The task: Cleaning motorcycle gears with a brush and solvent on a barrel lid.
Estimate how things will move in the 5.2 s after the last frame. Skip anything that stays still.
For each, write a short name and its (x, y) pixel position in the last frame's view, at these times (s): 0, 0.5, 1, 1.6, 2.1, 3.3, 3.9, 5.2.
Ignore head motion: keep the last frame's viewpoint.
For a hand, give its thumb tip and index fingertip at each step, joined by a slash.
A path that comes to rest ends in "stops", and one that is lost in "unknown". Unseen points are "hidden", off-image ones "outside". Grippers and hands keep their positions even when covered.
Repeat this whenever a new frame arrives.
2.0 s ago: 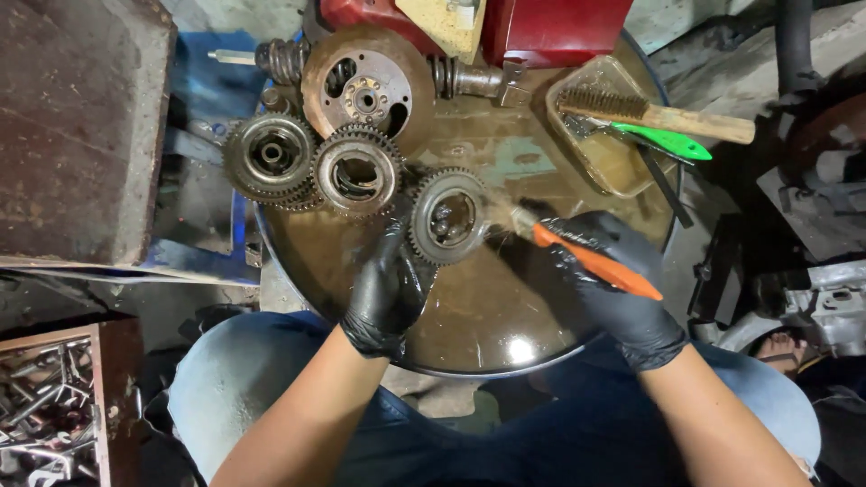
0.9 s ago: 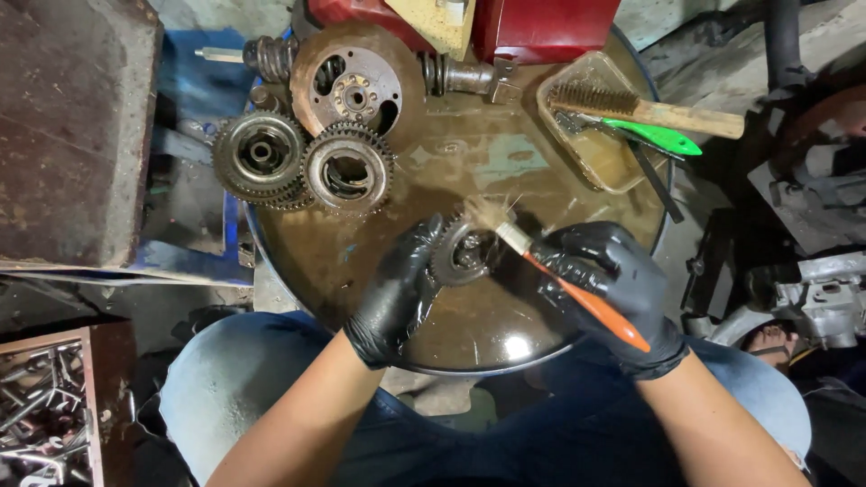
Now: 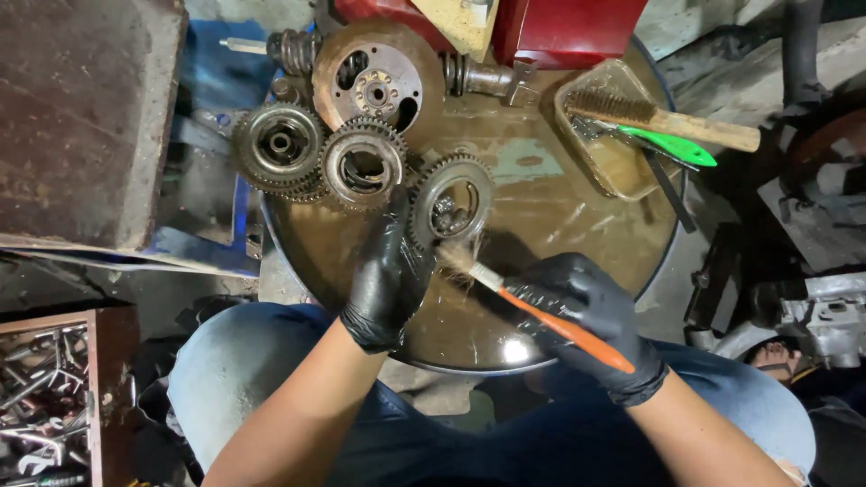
small steel ring gear: (451, 204) (447, 205) (438, 209) (448, 216) (452, 222) (469, 227) (472, 231) (478, 227)
orange-handled paintbrush: (533, 308) (603, 251) (653, 202) (624, 204) (624, 204) (709, 180) (685, 178) (633, 253)
left hand: (372, 265)/(375, 240) (386, 241)/(383, 211) (404, 201)/(423, 171) (425, 213)/(429, 187) (424, 217)/(438, 196) (433, 237)/(458, 216) (431, 241)/(457, 217) (490, 256)/(486, 236)
right hand: (525, 330)/(517, 300) (584, 254)/(589, 221) (639, 196)/(640, 185) (632, 203)/(630, 185) (642, 210)/(632, 182) (700, 175)/(707, 153) (671, 176)/(682, 159) (628, 244)/(625, 221)

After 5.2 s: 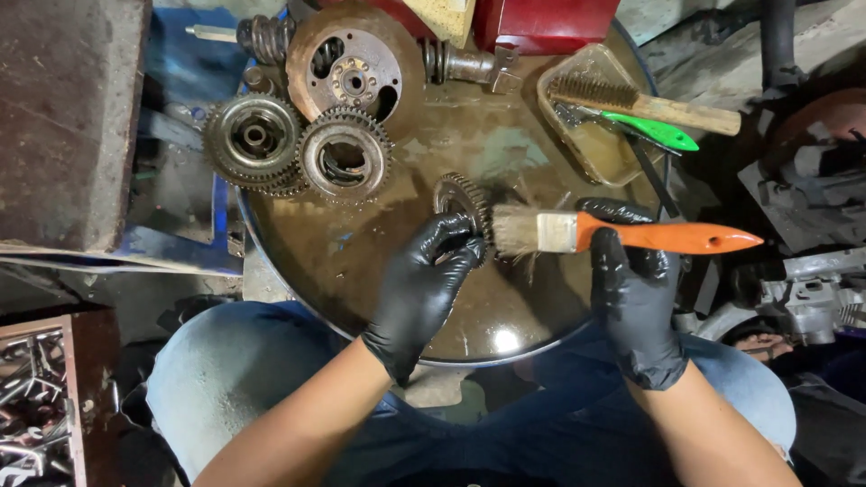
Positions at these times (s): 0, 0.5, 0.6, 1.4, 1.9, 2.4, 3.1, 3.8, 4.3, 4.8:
small steel ring gear: (464, 214) (471, 221) (474, 224) (490, 237) (494, 247) (496, 252) (482, 251) (460, 237) stops
orange-handled paintbrush: (620, 234) (629, 226) (622, 227) (645, 200) (634, 192) (624, 191) (673, 171) (605, 175) stops
left hand: (477, 243)/(472, 222) (487, 252)/(485, 229) (500, 258)/(492, 234) (502, 267)/(508, 244) (504, 277)/(510, 254) (505, 280)/(511, 254) (471, 247)/(474, 278) (432, 228)/(456, 221) (425, 227)/(445, 221) (428, 229)/(452, 219)
right hand: (614, 225)/(610, 203) (620, 217)/(616, 196) (619, 220)/(615, 200) (637, 192)/(631, 174) (640, 176)/(634, 160) (634, 167)/(627, 151) (646, 162)/(640, 169) (620, 216)/(609, 163) (642, 180)/(661, 164) (661, 198)/(665, 191)

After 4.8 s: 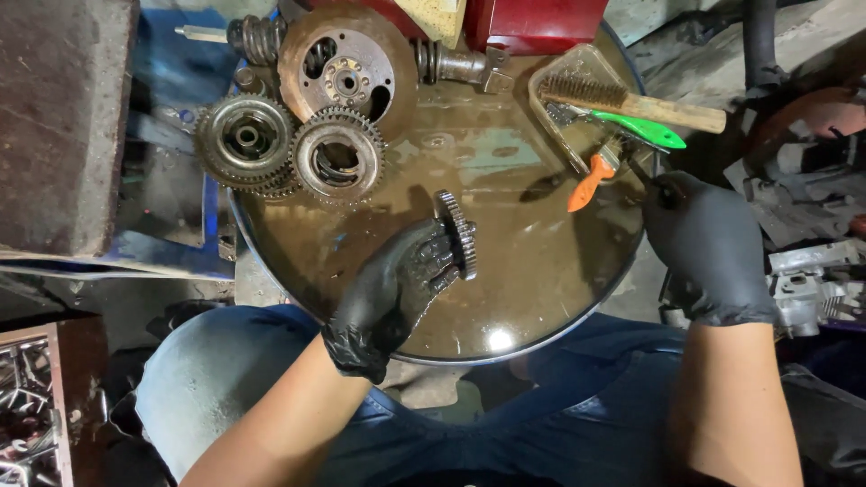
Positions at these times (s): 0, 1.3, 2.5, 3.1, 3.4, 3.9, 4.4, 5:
small black wire brush: (644, 176) (641, 167) (639, 163) (642, 171) (641, 164) (640, 160) (625, 155) (615, 153)
left hand: (424, 229)/(448, 219) (422, 228)/(451, 218) (424, 228)/(452, 220) (419, 240)/(443, 222) (420, 232)/(448, 219) (422, 233)/(450, 221) (418, 245)/(444, 222) (426, 225)/(447, 222)
right hand: (652, 196)/(656, 189) (643, 178)/(645, 162) (644, 184)/(648, 168) (658, 188)/(657, 190) (638, 186)/(645, 201) (640, 187)/(651, 187) (640, 188)/(644, 196) (590, 177)/(613, 173)

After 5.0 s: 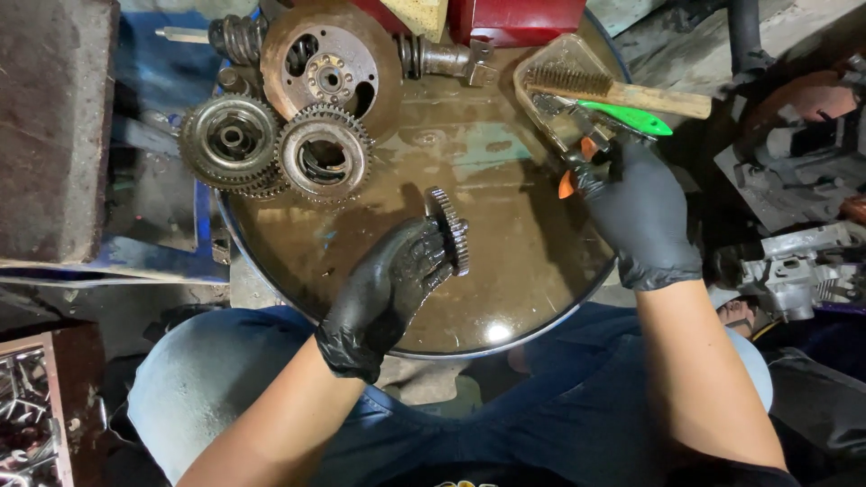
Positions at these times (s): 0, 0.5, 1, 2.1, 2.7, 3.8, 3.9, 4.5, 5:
small steel ring gear: (448, 231) (448, 232) (451, 232) (450, 236) (447, 237) (460, 246) (463, 248) (466, 248) (458, 243)
small black wire brush: (602, 142) (600, 152) (554, 189) (509, 232) (507, 230) (518, 222) (519, 225) (526, 223) (515, 243)
left hand: (414, 220)/(436, 217) (414, 229)/(444, 218) (412, 231)/(434, 220) (453, 229)/(458, 220) (456, 226)/(463, 222) (479, 245)/(480, 254) (483, 253)/(485, 261) (482, 265)/(484, 269) (475, 239)/(475, 244)
right hand: (578, 167)/(601, 163) (574, 175)/(606, 175) (577, 209)/(551, 181) (492, 277)/(501, 260) (472, 264)/(490, 243) (495, 262)/(505, 245) (498, 255)/(511, 244) (515, 261)/(499, 214) (508, 271)/(490, 236)

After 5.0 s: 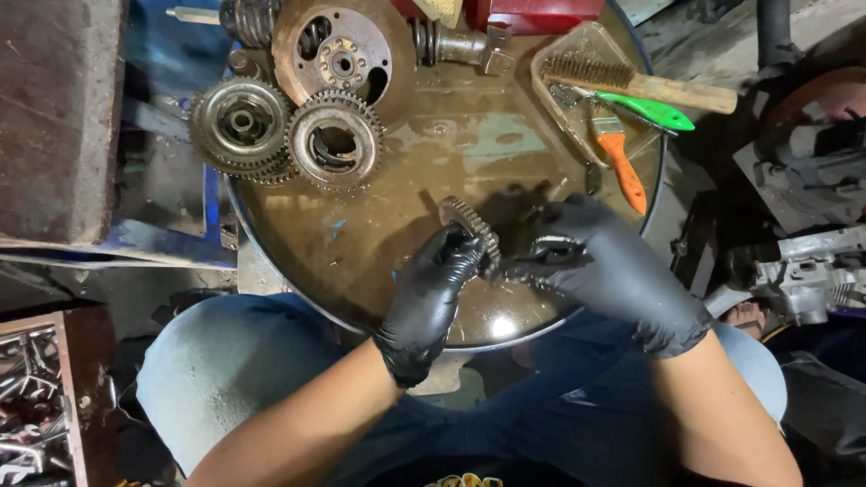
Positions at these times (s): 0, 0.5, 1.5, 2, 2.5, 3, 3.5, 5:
small steel ring gear: (470, 235) (462, 229) (454, 225) (452, 224) (451, 222) (448, 223) stops
left hand: (487, 232)/(486, 237) (481, 218)/(482, 221) (455, 214)/(468, 203) (440, 205)/(454, 191) (432, 207)/(448, 194) stops
right hand: (520, 265)/(503, 228) (519, 263)/(508, 227) (514, 257)/(510, 221) (497, 255)/(486, 211) (511, 256)/(516, 231) (499, 273)/(506, 246) (497, 259)/(509, 239) (494, 248)/(501, 222)

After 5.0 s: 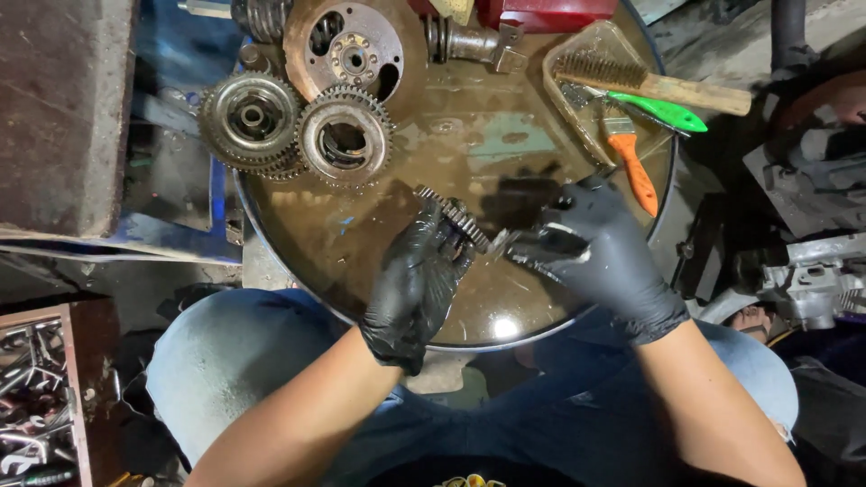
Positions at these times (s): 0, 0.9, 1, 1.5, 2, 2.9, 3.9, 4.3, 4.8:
small steel ring gear: (452, 219) (459, 224) (460, 223) (467, 226) (468, 226) (469, 226) (470, 227) (468, 228) (467, 234)
left hand: (435, 208)/(451, 196) (461, 202)/(473, 197) (462, 205)/(475, 204) (476, 210)/(478, 214) (477, 215)/(481, 228) (479, 211)/(483, 224) (476, 215)/(484, 223) (483, 215)/(484, 216) (474, 230)/(477, 233)
right hand: (503, 246)/(510, 221) (499, 254)/(509, 243) (504, 252)/(514, 242) (520, 244)/(528, 234) (521, 253)/(530, 244) (524, 248)/(532, 241) (533, 230)/(517, 218) (524, 234)/(510, 221) (522, 247)/(512, 233)

